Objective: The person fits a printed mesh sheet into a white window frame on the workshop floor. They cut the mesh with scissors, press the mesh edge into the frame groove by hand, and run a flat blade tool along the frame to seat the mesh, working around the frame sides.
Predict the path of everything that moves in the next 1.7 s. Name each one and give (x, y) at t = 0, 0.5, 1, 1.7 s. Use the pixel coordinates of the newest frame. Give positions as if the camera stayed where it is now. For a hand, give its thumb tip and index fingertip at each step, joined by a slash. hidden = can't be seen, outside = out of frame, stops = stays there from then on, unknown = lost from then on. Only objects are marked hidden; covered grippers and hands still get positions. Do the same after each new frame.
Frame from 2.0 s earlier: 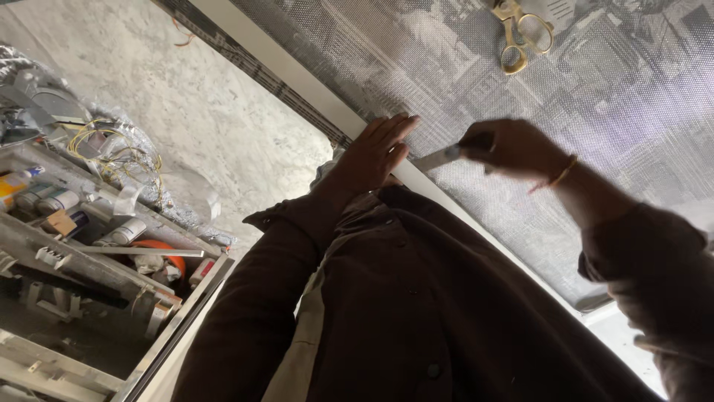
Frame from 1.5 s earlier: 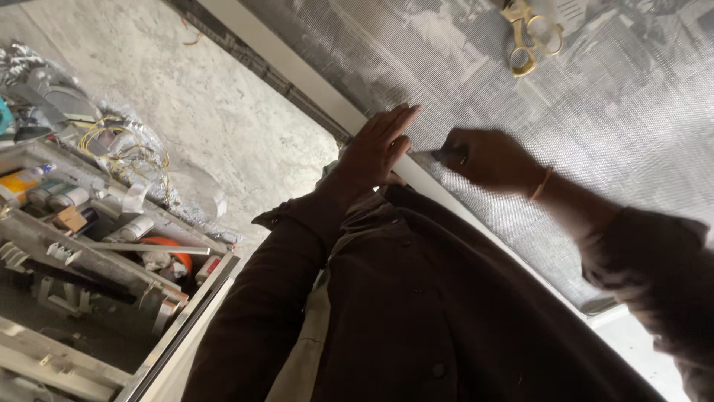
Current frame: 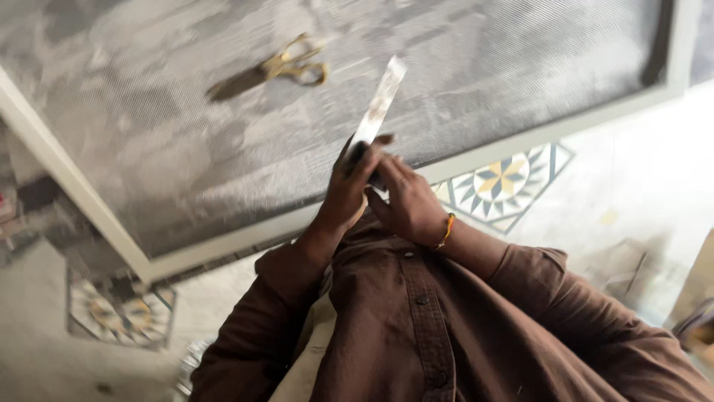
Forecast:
flat metal blade tool with dark handle: (373, 121) (393, 129) (424, 119) (444, 149)
left hand: (371, 150)/(382, 135) (381, 122)/(378, 130) (424, 107)/(414, 108) (447, 155)/(429, 158)
right hand: (376, 195)/(374, 155) (548, 131)/(552, 151) (542, 125)/(553, 149) (532, 137)/(545, 158)

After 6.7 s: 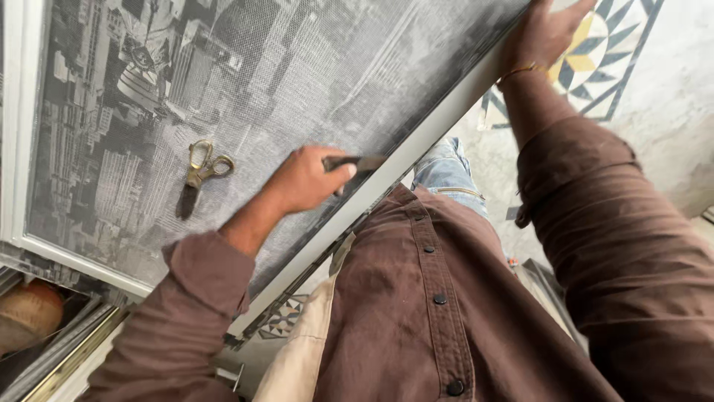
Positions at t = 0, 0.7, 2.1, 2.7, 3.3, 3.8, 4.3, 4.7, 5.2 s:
flat metal blade tool with dark handle: (353, 164) outside (464, 68) (445, 75) (420, 104) (413, 62) (466, 4) (463, 11) outside
left hand: (350, 169)/(351, 162) outside (487, 54)/(480, 37) (451, 75)/(453, 60) (418, 116)/(421, 94) (402, 65)/(407, 64) (461, 3)/(463, 7) (460, 9)/(465, 11) outside

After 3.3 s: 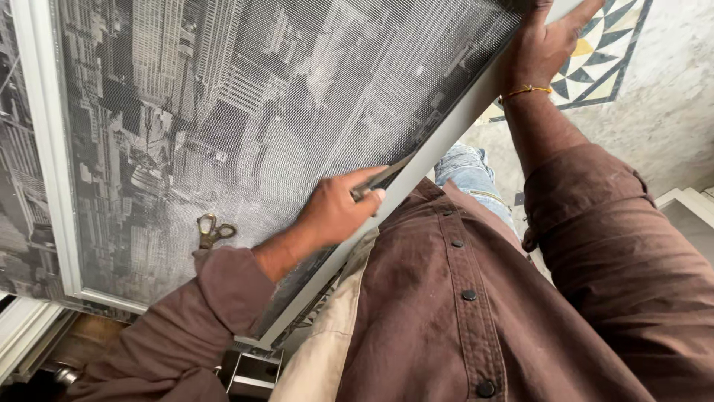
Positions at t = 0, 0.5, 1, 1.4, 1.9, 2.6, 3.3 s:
flat metal blade tool with dark handle: (380, 178) (371, 138) (409, 91) (407, 98) (421, 50) outside (439, 42)
left hand: (378, 191)/(383, 166) (361, 146)/(368, 137) (403, 95)/(409, 89) (402, 101)/(411, 93) (414, 51)/(416, 54) outside (435, 44)/(437, 44)

